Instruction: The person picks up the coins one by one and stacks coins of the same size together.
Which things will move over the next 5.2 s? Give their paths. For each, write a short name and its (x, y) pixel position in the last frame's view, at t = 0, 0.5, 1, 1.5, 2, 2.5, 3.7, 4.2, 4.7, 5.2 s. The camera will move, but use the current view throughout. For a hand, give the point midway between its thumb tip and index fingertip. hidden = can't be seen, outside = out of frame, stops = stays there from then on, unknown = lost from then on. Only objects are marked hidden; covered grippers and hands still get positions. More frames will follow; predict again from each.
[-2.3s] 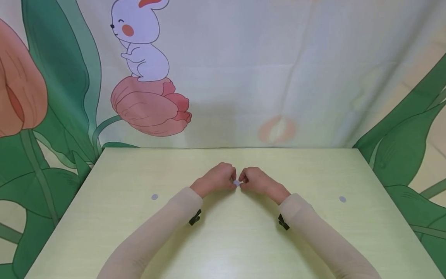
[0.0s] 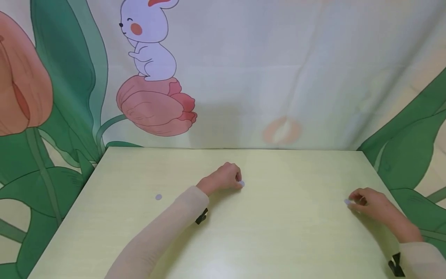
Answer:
small silver coin: (347, 201) (347, 201) (347, 201) (346, 200) (344, 199) (342, 199) (338, 199) (337, 199) (335, 199) (323, 194)
right hand: (330, 196) (328, 196) (328, 196) (328, 196) (326, 194) (323, 194) (321, 195) (321, 194) (320, 193) (308, 189)

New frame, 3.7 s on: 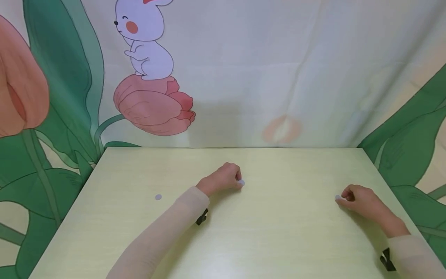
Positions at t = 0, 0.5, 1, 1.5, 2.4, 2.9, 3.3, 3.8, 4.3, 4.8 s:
small silver coin: (339, 198) (338, 197) (335, 197) (324, 192) (304, 189) (295, 188) (293, 188) (287, 186) (278, 186) (274, 186)
right hand: (322, 193) (322, 193) (320, 192) (308, 187) (291, 184) (285, 183) (283, 182) (278, 182) (269, 181) (266, 181)

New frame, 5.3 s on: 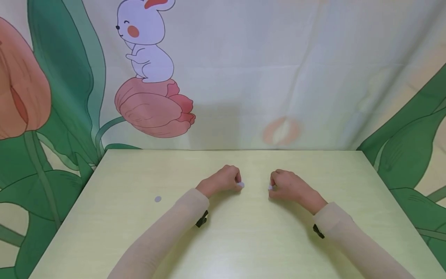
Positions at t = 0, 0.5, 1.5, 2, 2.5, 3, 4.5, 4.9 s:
small silver coin: (270, 188) (260, 186) (252, 186) stops
left hand: (234, 181) (234, 181) (234, 182) (234, 181) (234, 182) (233, 182) (224, 179) (197, 180)
right hand: (263, 183) (255, 181) (247, 181) (244, 181) (245, 180) (242, 181) stops

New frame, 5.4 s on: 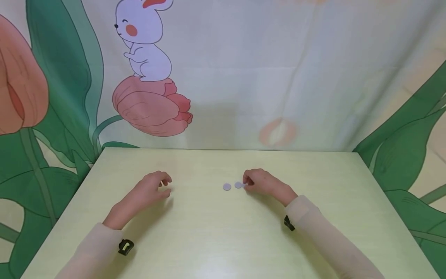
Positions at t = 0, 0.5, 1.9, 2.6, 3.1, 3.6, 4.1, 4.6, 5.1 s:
left hand: (172, 181) (160, 185) (157, 193) (157, 193) (157, 193) (157, 192) (157, 194) (157, 194) (162, 192)

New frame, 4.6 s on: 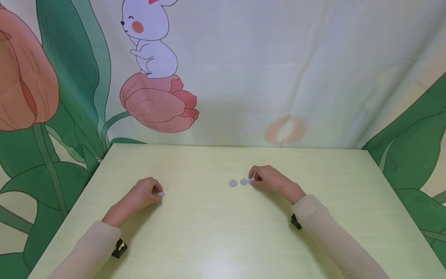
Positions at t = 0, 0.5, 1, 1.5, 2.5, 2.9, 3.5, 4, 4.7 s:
small silver coin: (162, 194) (166, 193) (177, 185) (191, 184) (202, 182) (218, 183) (233, 185) (234, 184) (242, 179)
left hand: (164, 189) (169, 187) (178, 181) (190, 180) (201, 179) (214, 179) (228, 181) (229, 179) (236, 175)

